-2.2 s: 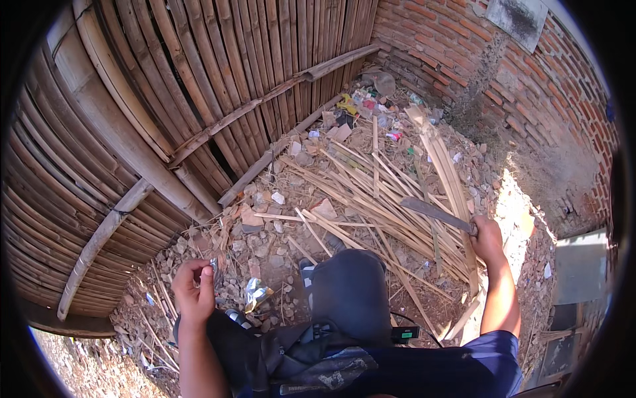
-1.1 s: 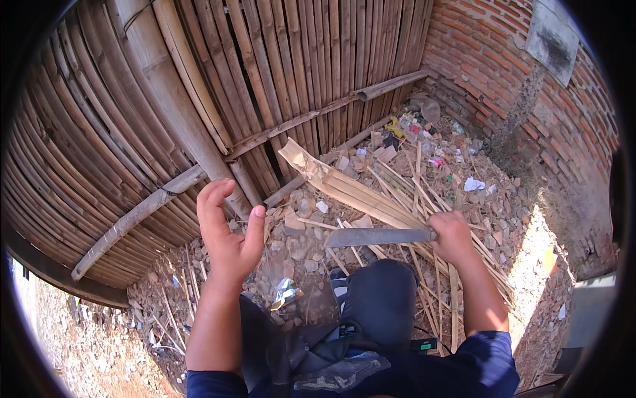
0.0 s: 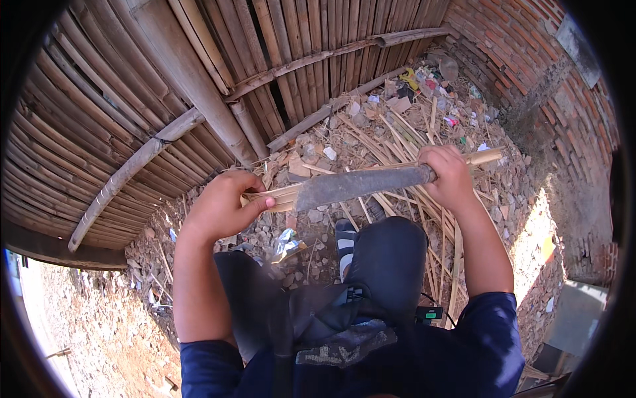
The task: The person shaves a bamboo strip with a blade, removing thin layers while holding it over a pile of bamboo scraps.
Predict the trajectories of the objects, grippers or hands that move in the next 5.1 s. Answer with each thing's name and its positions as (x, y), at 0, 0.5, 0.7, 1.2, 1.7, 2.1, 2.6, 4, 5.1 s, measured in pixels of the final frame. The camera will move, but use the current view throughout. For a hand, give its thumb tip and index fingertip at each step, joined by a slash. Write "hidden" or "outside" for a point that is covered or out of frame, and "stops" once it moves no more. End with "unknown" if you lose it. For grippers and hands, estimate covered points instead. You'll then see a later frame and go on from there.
machete with wooden handle: (376, 181) (319, 159) (320, 157) (287, 132) (303, 124) (290, 158) (303, 144) (330, 114) (271, 137)
wide split bamboo strip: (368, 183) (286, 190) (257, 208) (218, 171) (223, 167) (230, 165) (241, 178) (255, 164) (256, 233)
left hand: (271, 204)/(258, 192) (216, 217)/(191, 211) (181, 200)/(170, 213) (144, 149)/(133, 161) (150, 146)/(143, 153) (162, 139)/(147, 153) (193, 214)/(148, 183) (195, 306)/(183, 293) (221, 336)/(201, 329)
right hand: (429, 175)/(425, 163) (374, 162)/(372, 144) (364, 186)/(368, 167) (337, 182)/(341, 158) (335, 168)/(341, 147) (332, 190)/(329, 174) (320, 188)/(319, 173) (328, 145)/(337, 134) (306, 186)/(310, 166)

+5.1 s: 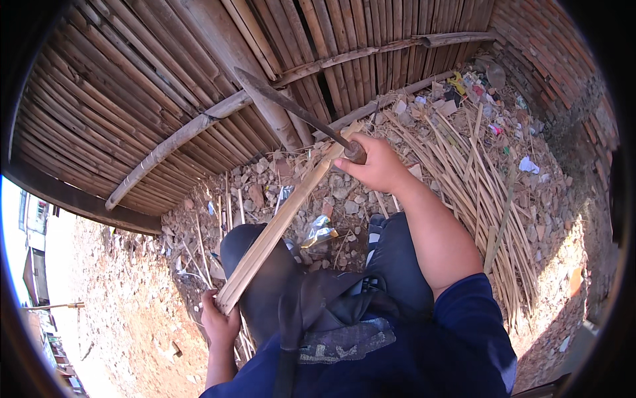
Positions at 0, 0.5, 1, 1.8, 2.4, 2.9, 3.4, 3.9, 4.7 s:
machete with wooden handle: (308, 116) (288, 189) (304, 162) (296, 181) (307, 153) (291, 179) (286, 189) (287, 190) (294, 163)
wide split bamboo strip: (288, 210) (291, 195) (295, 190) (297, 182) (300, 181) (301, 171) (301, 175) (297, 180) (298, 180)
left hand: (234, 303)/(216, 293) (242, 300)/(233, 301) (243, 301)/(238, 302) (235, 296)/(238, 293) (234, 296)/(240, 290) (227, 294)/(238, 294) (228, 294)/(239, 293) stops
right hand: (337, 164)/(344, 148) (332, 200)/(334, 187) (344, 190)/(342, 176) (341, 197)/(340, 182) (353, 162)/(359, 143) (343, 189)/(346, 167) (340, 198)/(338, 174) (335, 206)/(337, 190) (341, 188)/(340, 171)

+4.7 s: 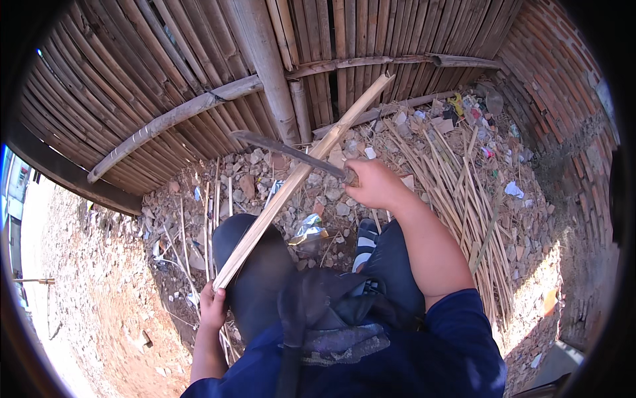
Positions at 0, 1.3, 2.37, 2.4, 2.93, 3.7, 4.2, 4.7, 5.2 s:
machete with wooden handle: (303, 157) (315, 142) (302, 166) (298, 175) (308, 160) (339, 134) (334, 130) stops
wide split bamboo strip: (299, 175) (302, 190) (305, 184) (302, 187) (305, 190) (294, 189) (297, 183) stops
left hand: (221, 288)/(226, 282) (217, 296)/(222, 300) (219, 296)/(224, 292) (219, 295)/(224, 292) (218, 296)/(224, 291) (220, 298)/(222, 286) stops
right hand: (348, 188)/(347, 171) (360, 178)/(359, 162) (353, 192)/(349, 172) (350, 196)/(346, 177) (360, 185)/(358, 168) (367, 168)/(370, 151) (370, 168)/(373, 150) (368, 170)/(371, 152) (365, 171)/(367, 155)

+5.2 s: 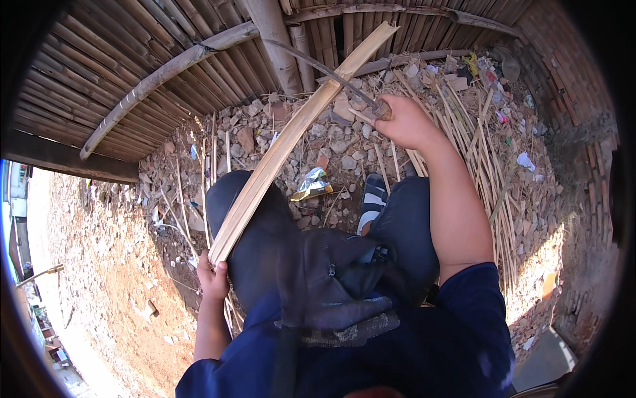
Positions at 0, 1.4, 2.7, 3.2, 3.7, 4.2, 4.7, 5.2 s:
machete with wooden handle: (336, 78) (312, 106) (327, 84) (330, 94) (334, 78) (329, 81) (322, 85) (294, 128)
wide split bamboo strip: (294, 131) (291, 126) (288, 126) (286, 142) (291, 130) (287, 124) (281, 127) (278, 120)
left hand: (223, 262)/(219, 250) (226, 258)/(216, 245) (224, 251)/(210, 238) (225, 260)/(212, 256) (225, 256)/(216, 245) (225, 255)/(211, 241) (224, 256)/(215, 246) (223, 259)/(215, 247)
right hand: (375, 122)/(377, 105) (357, 137)/(354, 119) (363, 126)/(365, 108) (368, 132)/(368, 113) (371, 126)/(372, 109) (365, 126)/(366, 108) (359, 130)/(359, 112) (347, 152)/(341, 132)

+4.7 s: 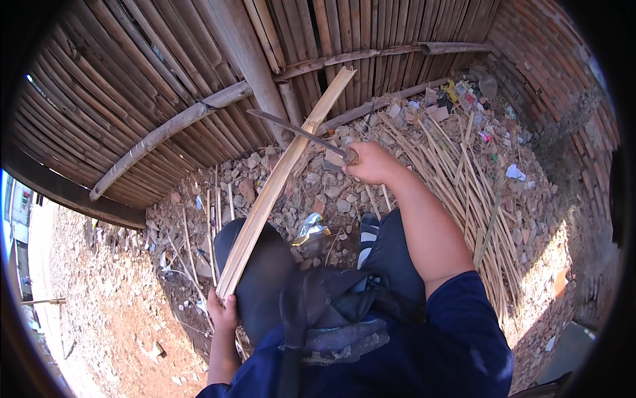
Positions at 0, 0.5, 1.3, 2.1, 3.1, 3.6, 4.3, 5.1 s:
machete with wooden handle: (310, 136) (288, 177) (298, 155) (289, 165) (305, 175) (314, 159) (306, 169) (306, 168)
wide split bamboo strip: (278, 176) (275, 171) (273, 168) (271, 164) (303, 192) stops
left hand: (233, 294)/(223, 286) (231, 296)/(223, 288) (231, 293)/(223, 286) (229, 286)/(221, 279) (245, 301)/(227, 297) stops
right hand: (346, 173)/(345, 157) (336, 194)/(330, 177) (340, 180)/(338, 164) (336, 186)/(331, 171) (353, 192)/(355, 175) (357, 188)/(361, 172) (352, 193)/(353, 177) (351, 194)/(349, 175)

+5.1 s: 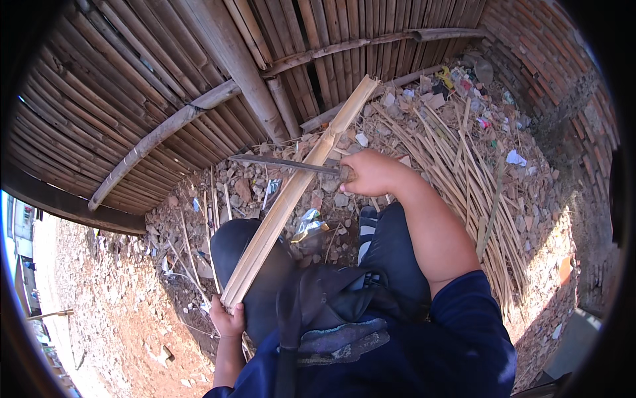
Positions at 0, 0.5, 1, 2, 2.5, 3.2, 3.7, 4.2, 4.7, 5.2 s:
machete with wooden handle: (298, 165) (299, 166) (323, 135) (327, 127) (320, 131) (308, 147) (304, 153) stops
right hand: (345, 190)/(343, 170) (345, 188)/(343, 169) (357, 171)/(357, 153) (360, 163)/(363, 141) (356, 169)/(354, 148) (350, 177)/(351, 157) stops

